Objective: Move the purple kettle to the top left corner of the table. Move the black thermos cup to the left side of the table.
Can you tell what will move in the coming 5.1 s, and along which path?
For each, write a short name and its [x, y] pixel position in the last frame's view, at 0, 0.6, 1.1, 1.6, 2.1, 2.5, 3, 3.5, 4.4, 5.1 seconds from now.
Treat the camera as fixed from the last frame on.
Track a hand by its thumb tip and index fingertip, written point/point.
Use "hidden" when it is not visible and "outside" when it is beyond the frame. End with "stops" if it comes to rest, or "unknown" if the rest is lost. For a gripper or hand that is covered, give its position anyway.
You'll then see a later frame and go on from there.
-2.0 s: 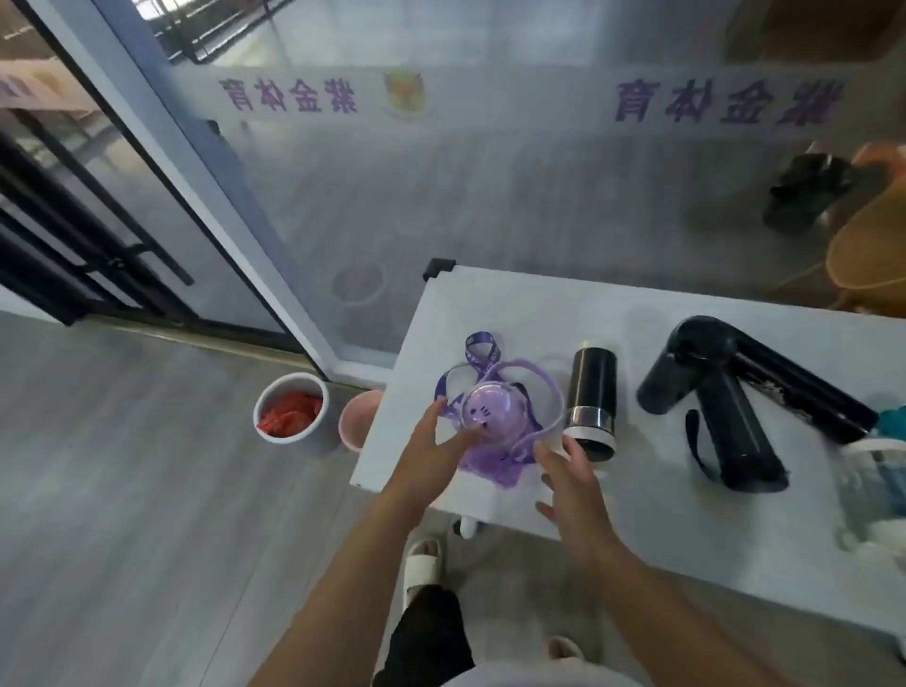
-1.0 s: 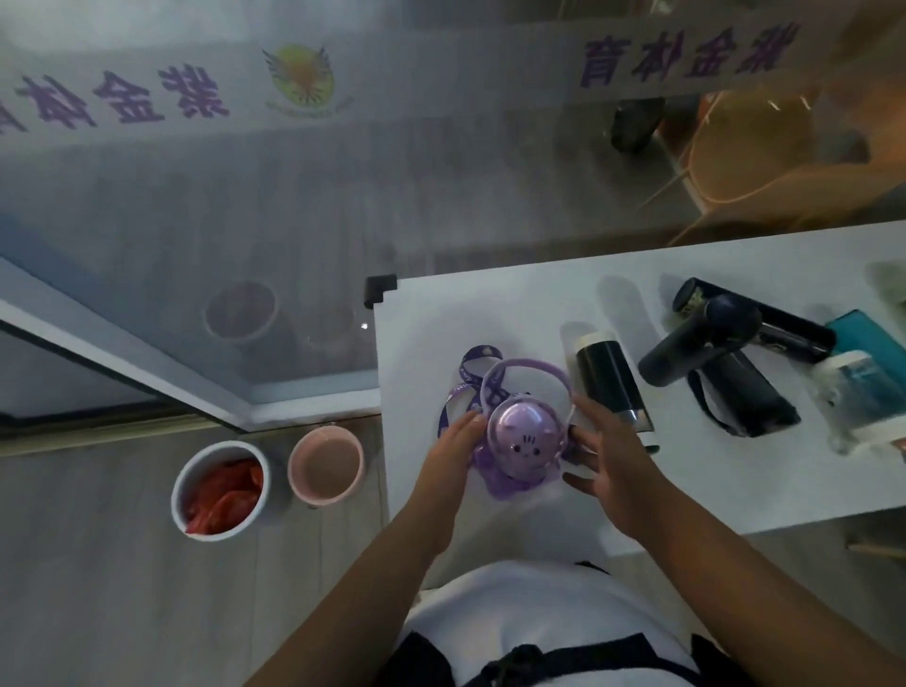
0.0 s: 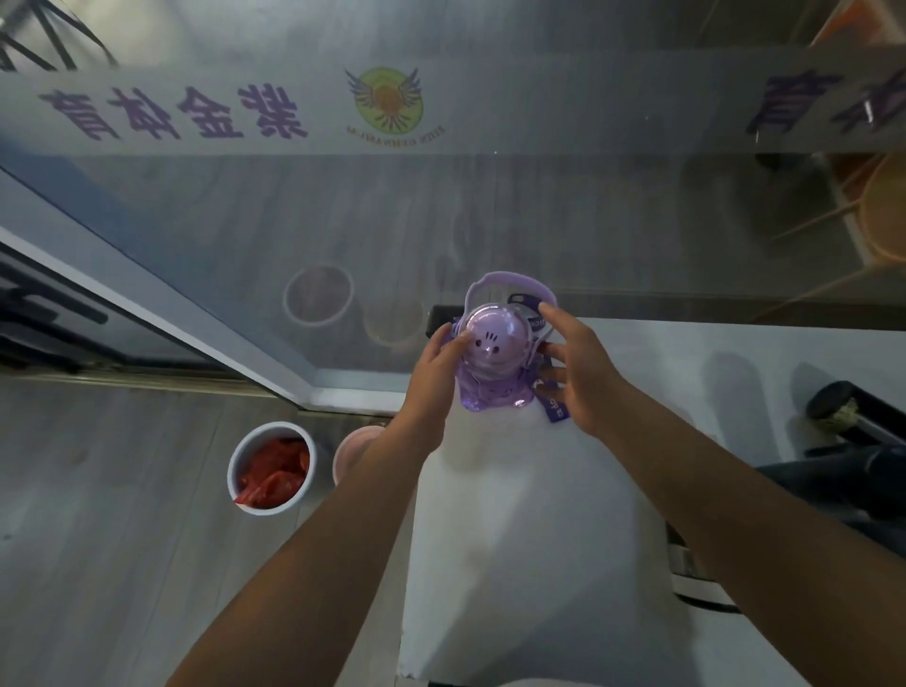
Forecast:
purple kettle with strap: [495, 357] [485, 332] stops
black thermos cup with silver band: [701, 574] [701, 574] [701, 574] [701, 574] [701, 574] [739, 546] [733, 538] [727, 555] [670, 540] [670, 540]
left hand: [474, 335]/[463, 325] [459, 306]/[461, 298] [462, 338]/[456, 318] [608, 585]/[582, 504] outside/[674, 576] [792, 631]/[669, 559] [787, 620]/[701, 572] [758, 596]/[724, 519] [872, 581]/[847, 493] outside/[712, 621]
right hand: [542, 307]/[532, 319] [524, 287]/[504, 302] [549, 335]/[538, 349] outside/[733, 632] outside/[853, 677] outside outside outside/[881, 663] outside outside

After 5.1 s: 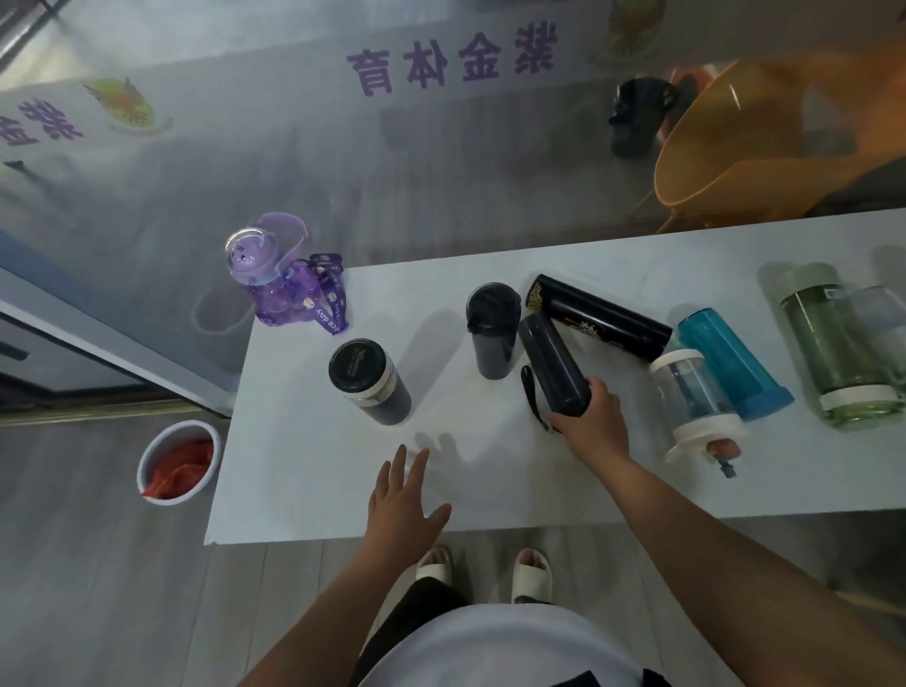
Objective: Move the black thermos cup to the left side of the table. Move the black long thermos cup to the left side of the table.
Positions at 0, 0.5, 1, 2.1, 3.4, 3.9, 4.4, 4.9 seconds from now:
dark gray bottle with wrist strap: [555, 365] [545, 389] [496, 429] [525, 427] stops
long black thermos with gold print: [600, 317] [600, 317] [600, 317] [600, 317] [595, 302] [604, 271] [604, 278] [602, 282]
left hand: [450, 501]/[423, 447] [434, 507]/[429, 449] [423, 528]/[432, 468] [630, 631]/[626, 544] [642, 330]/[664, 296] [626, 268]/[596, 227] [632, 286]/[594, 246] [697, 351]/[615, 341]
right hand: [545, 419]/[579, 382] [545, 405]/[567, 351] [480, 435]/[494, 377] [719, 636]/[764, 573] [787, 399]/[794, 365] [754, 382]/[744, 344] [751, 392]/[735, 352] [783, 395]/[761, 357]

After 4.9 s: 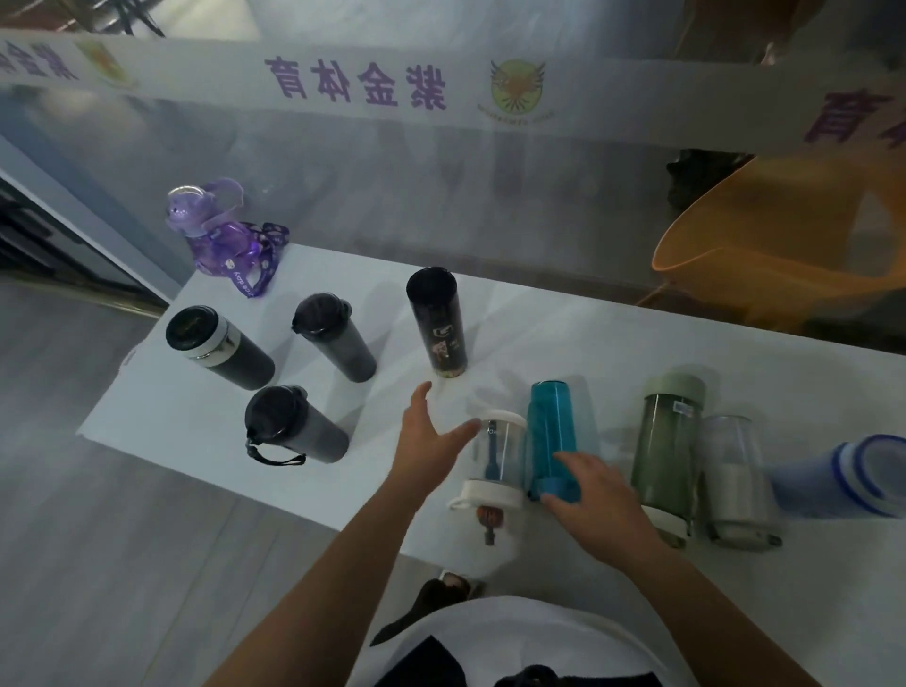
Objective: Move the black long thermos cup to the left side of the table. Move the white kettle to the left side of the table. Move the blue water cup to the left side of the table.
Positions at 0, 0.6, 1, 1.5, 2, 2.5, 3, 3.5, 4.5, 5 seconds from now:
clear kettle with white lid: [494, 466] [496, 461] [478, 463] [412, 454] [400, 451] stops
teal blue water cup: [552, 438] [552, 438] [552, 438] [552, 438] [552, 438] [554, 441] [533, 426] [503, 432] [496, 430] [496, 430]
left hand: [479, 417]/[427, 382] [529, 504]/[459, 473] [507, 508]/[448, 482] [434, 463]/[394, 415] [513, 435]/[489, 378] [606, 495]/[531, 465] [557, 458]/[506, 412] [531, 437]/[498, 390] [517, 581]/[509, 511] [509, 584]/[505, 514]
right hand: [543, 487]/[558, 445] [598, 523]/[603, 471] [606, 533]/[604, 482] [585, 520]/[589, 473] [607, 522]/[608, 476] [703, 581]/[702, 525] [682, 587]/[678, 530] [699, 613]/[696, 552] [643, 507]/[663, 526] [609, 505]/[654, 514]

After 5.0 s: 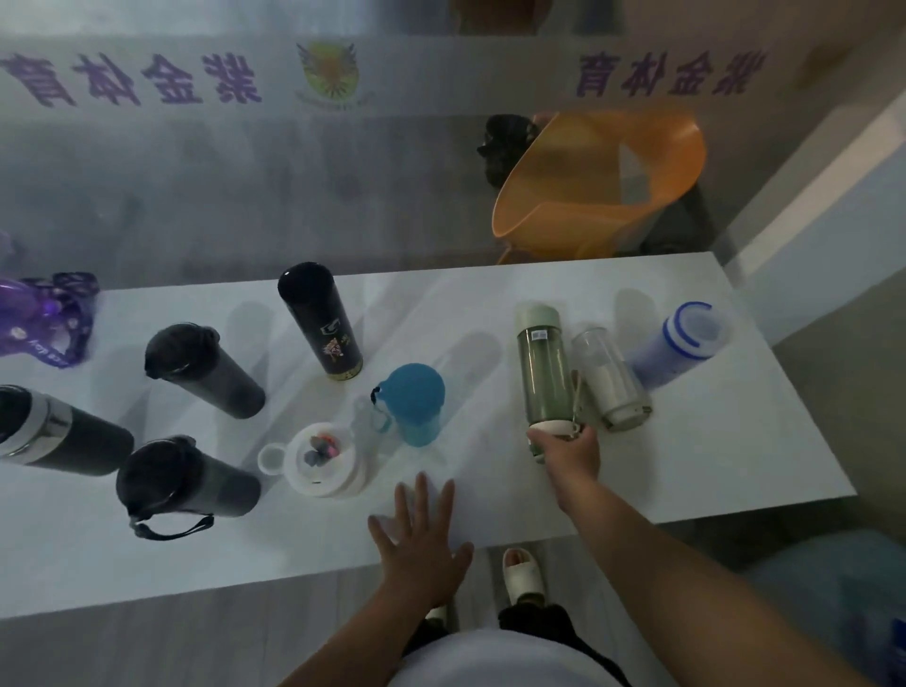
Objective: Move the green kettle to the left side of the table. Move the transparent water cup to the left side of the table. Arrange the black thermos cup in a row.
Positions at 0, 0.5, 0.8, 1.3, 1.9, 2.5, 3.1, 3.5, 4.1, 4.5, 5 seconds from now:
black thermos cup with silver band: [57, 433] [57, 433] [57, 433] [57, 433] [57, 433] [57, 433] [57, 433] [57, 433] [57, 433] [57, 433] [27, 433]
green translucent kettle: [546, 378] [549, 347] [531, 370] stops
transparent cup with gray lid: [612, 377] [612, 377] [612, 377] [612, 377] [623, 368] [655, 417] [681, 414] [684, 426] hidden hidden hidden
left hand: [470, 540]/[445, 480] [458, 564]/[445, 489] [464, 553]/[445, 488] [520, 519]/[505, 467] [679, 396]/[599, 389] [671, 449]/[633, 391] [687, 446]/[676, 377] [639, 495]/[581, 432] outside outside outside
right hand: [528, 431]/[563, 425] [556, 377]/[589, 327] [526, 371]/[543, 316] [584, 365]/[606, 321] [713, 474]/[721, 439] [699, 455]/[693, 420] [693, 485]/[684, 450] [659, 531]/[646, 481] outside/[207, 649] outside outside

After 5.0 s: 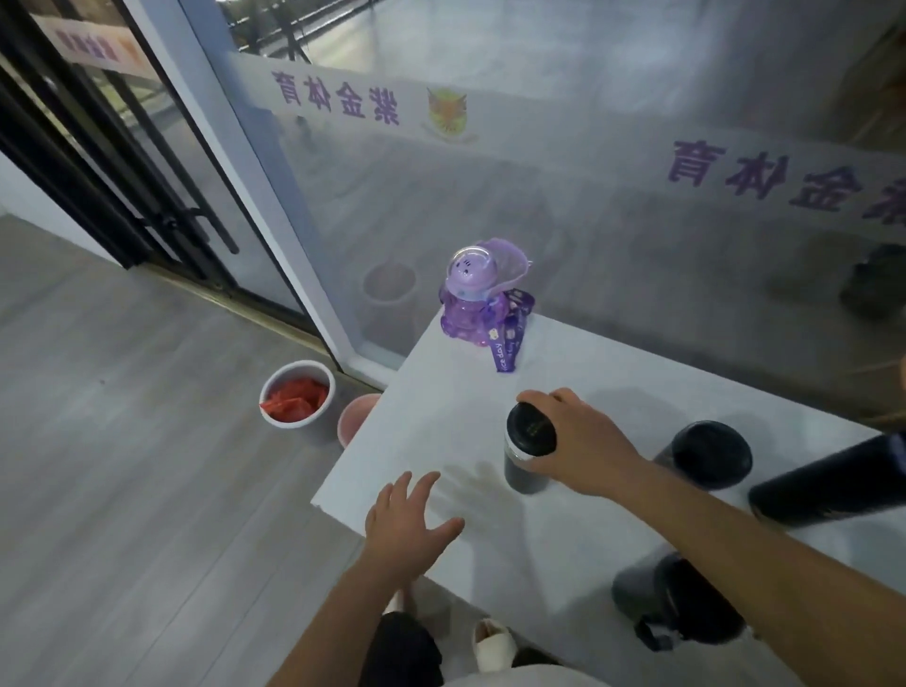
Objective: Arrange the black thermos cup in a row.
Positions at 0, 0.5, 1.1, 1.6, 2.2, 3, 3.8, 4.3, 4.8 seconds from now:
black thermos cup with silver band: [529, 448] [566, 323] [552, 312] stops
dark gray bottle with spout lid: [705, 456] [705, 456] [705, 456] [705, 456] [671, 439] [633, 343] stops
dark gray bottle with wrist strap: [677, 598] [677, 598] [677, 598] [677, 598] [677, 598] [677, 598] [677, 598] [687, 568] [723, 383]
left hand: [461, 514]/[436, 469] [441, 443]/[444, 398] [426, 444]/[441, 398] [462, 464]/[467, 416] [465, 484]/[473, 431] [458, 492]/[470, 438] [506, 500]/[510, 444] [504, 522]/[512, 465] [505, 521]/[514, 464]
right hand: [518, 458]/[519, 401] [544, 321]/[576, 280] [530, 302]/[566, 263] [653, 369]/[692, 340] [668, 436]/[681, 383] [627, 333]/[654, 292] [674, 504]/[718, 452] [678, 582]/[712, 515] [727, 379]/[756, 329]

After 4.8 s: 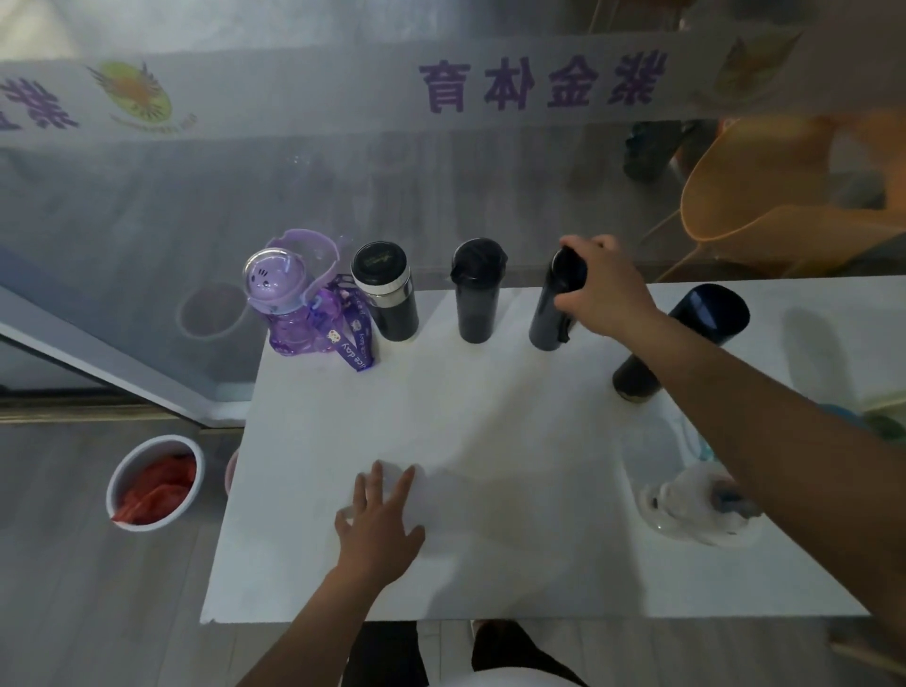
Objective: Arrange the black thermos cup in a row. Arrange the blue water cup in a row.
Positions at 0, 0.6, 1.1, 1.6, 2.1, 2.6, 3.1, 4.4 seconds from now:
long black thermos with gold print: [685, 337] [685, 337] [685, 337] [669, 349] [654, 288] [651, 280] stops
teal blue water cup: [838, 419] [838, 419] [838, 419] [838, 419] [838, 419] [838, 419] [838, 419] [749, 291]
left hand: [423, 521]/[409, 461] [426, 520]/[410, 461] [442, 510]/[425, 453] [503, 551]/[488, 487] [528, 529]/[493, 475] [550, 540]/[511, 486] [567, 515]/[530, 463] [580, 530]/[559, 466]
right hand: [557, 298]/[564, 241] [559, 288]/[563, 231] [615, 309]/[638, 253] [673, 338]/[689, 285] [668, 264]/[662, 217] [668, 257]/[649, 216] [765, 307]/[771, 248] [730, 285]/[742, 240]

